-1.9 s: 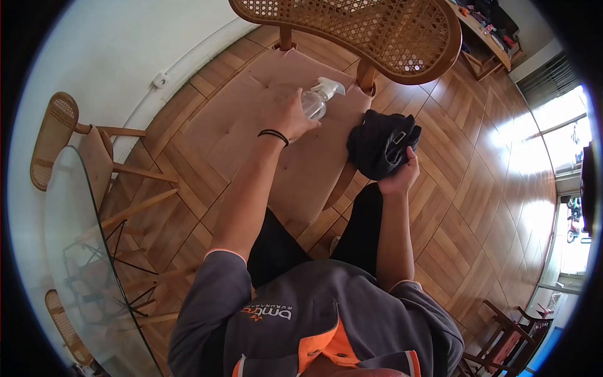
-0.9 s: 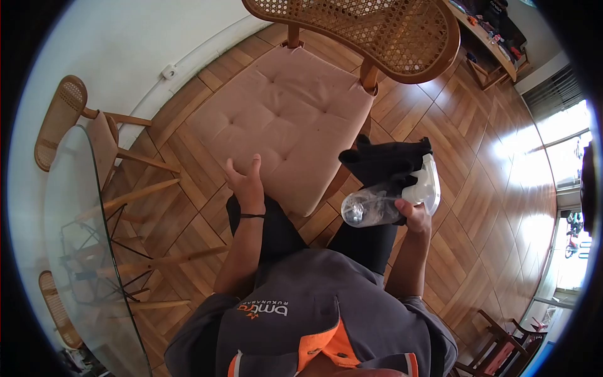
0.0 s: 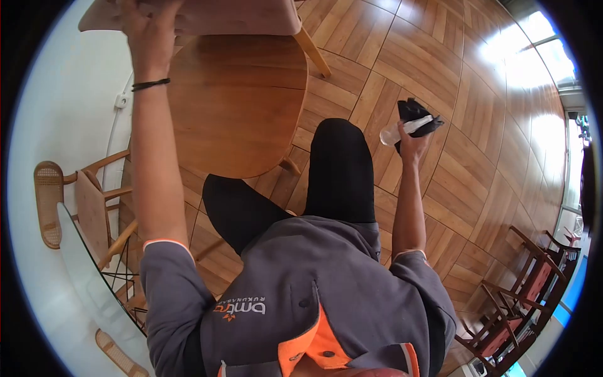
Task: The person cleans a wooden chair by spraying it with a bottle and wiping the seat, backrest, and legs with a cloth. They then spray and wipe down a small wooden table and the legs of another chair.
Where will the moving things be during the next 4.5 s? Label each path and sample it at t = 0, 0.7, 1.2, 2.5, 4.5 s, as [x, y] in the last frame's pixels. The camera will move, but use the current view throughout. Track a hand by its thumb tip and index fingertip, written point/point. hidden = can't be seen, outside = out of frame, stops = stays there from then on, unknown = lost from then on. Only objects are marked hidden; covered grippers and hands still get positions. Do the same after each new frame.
clear spray bottle with white trigger: [400, 131] [240, 52] [180, 3] [214, 239] hidden
dark grey cloth: [416, 115] [177, 42] [126, 0] outside hidden
pink tufted seat cushion: [203, 15] outside outside outside hidden
left hand: outside outside outside [206, 222]/[198, 218] unknown
right hand: [399, 122]/[423, 117] [225, 49]/outside [144, 2]/outside unknown

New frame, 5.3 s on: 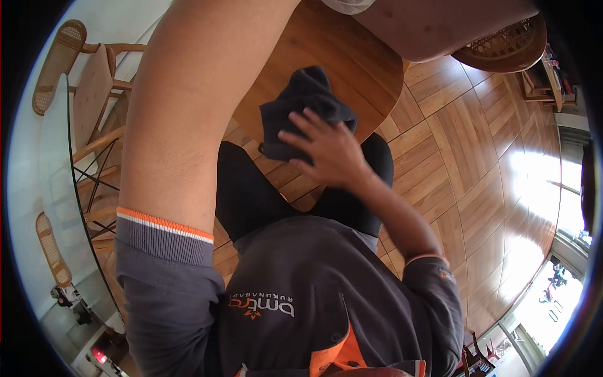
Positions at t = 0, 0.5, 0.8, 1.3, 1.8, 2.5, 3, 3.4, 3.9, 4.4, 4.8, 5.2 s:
clear spray bottle with white trigger: hidden [375, 8] outside outside [356, 26] [443, 87] [453, 101] [452, 100] [438, 98] [422, 79] [415, 74] [398, 71]
dark grey cloth: hidden [321, 91] [292, 34] [209, 62] [260, 9] [353, 79] [327, 97] [347, 79] [302, 95] [300, 7] [232, 60] [281, 1]
pink tufted seat cushion: hidden [447, 3] outside outside outside outside [412, 6] [413, 2] outside outside outside outside

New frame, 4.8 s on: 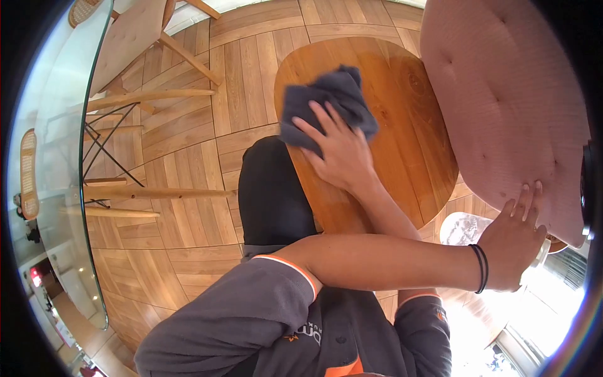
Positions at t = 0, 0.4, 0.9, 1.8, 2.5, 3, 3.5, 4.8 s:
clear spray bottle with white trigger: [474, 231] [466, 225] [474, 261] [453, 147] hidden hidden hidden hidden
dark grey cloth: [326, 110] [393, 63] [340, 142] [419, 215] [409, 220] [376, 173] [433, 158] [321, 116]
pink tufted seat cushion: [507, 115] [507, 114] [506, 128] [479, 173] hidden hidden [505, 178] [504, 147]
left hand: [517, 273]/[535, 226] [516, 273]/[535, 227] [531, 264]/[535, 229] [490, 160]/[513, 153] [461, 80]/[485, 81] [450, 62]/[475, 63] [436, 41]/[462, 44] [432, 38]/[456, 40]
right hand: [310, 146]/[306, 116] [364, 61]/[376, 44] [319, 185]/[312, 155] [399, 241]/[406, 219] [388, 245]/[395, 224] [338, 201]/[341, 175] [412, 164]/[424, 140] [292, 157]/[286, 130]

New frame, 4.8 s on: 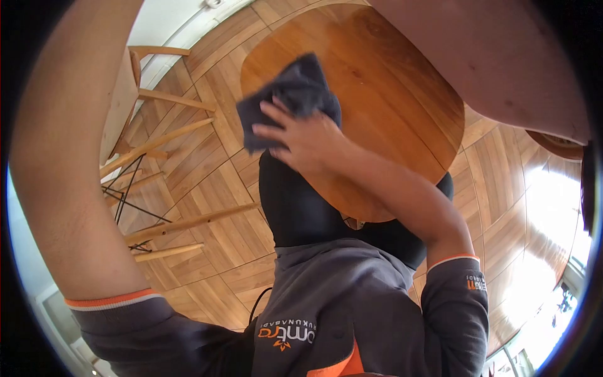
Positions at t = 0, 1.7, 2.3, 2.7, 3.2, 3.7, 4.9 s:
clear spray bottle with white trigger: hidden hidden hidden outside [307, 142] hidden hidden
dark grey cloth: [287, 102] [347, 115] [468, 160] [504, 175] [495, 170] [544, 216] hidden
pink tufted seat cushion: [495, 55] [505, 89] outside [383, 107] [367, 90] stops
right hand: [276, 150]/[262, 128] [318, 154]/[311, 128] [474, 157]/[464, 151] [520, 187]/[512, 168] [521, 185]/[510, 164] [570, 220]/[557, 204] unknown

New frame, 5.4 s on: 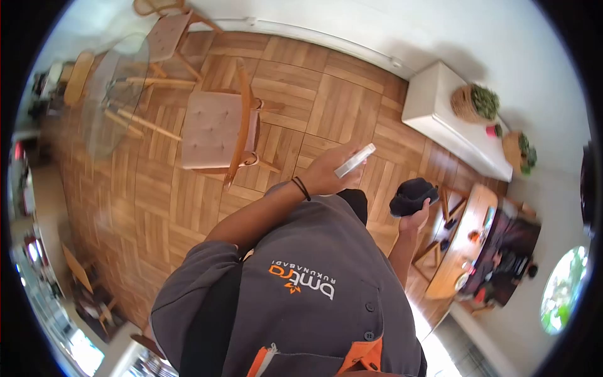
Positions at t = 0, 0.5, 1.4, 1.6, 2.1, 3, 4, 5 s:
clear spray bottle with white trigger: [352, 165] [323, 112] [349, 200] [320, 195] [285, 182] [296, 146] [296, 167] [302, 210]
dark grey cloth: [413, 197] [373, 79] [345, 143] [327, 150] [299, 154] hidden [295, 145] [256, 122]
left hand: [360, 172]/[363, 158] [327, 105]/[309, 101] [348, 200]/[334, 202] [318, 197]/[307, 198] [289, 183]/[284, 185] [302, 145]/[297, 145] [294, 166]/[288, 166] [297, 211]/[295, 219]
right hand: [429, 197]/[420, 188] [383, 61]/[371, 65] [335, 125]/[332, 134] [319, 141]/[321, 145] [292, 153]/[294, 153] [296, 158]/[294, 158] [288, 134]/[287, 141] [249, 137]/[240, 128]

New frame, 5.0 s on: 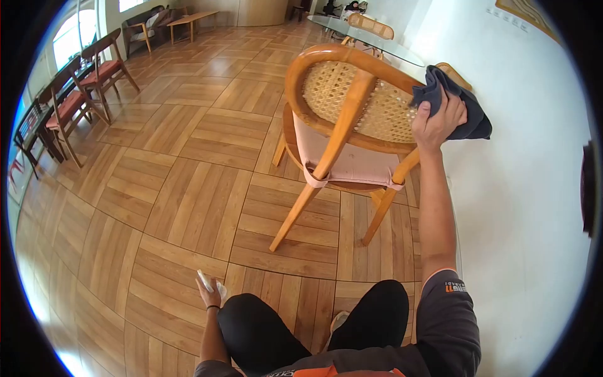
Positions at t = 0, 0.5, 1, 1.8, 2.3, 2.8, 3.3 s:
dark grey cloth: [454, 106] [379, 65] [347, 80] [355, 144] [359, 162] [447, 138] [465, 131]
left hand: [212, 276]/[197, 273] [216, 280]/[211, 279] [215, 280]/[210, 279] [202, 307]/[176, 293] [240, 163]/[204, 113] [388, 56]/[367, 43] [371, 46]/[356, 49]
right hand: [424, 98]/[436, 81] [313, 62]/[309, 40] [310, 137]/[298, 127] [328, 141]/[319, 121] [346, 165]/[339, 150] [428, 114]/[448, 100] [464, 121]/[476, 120]

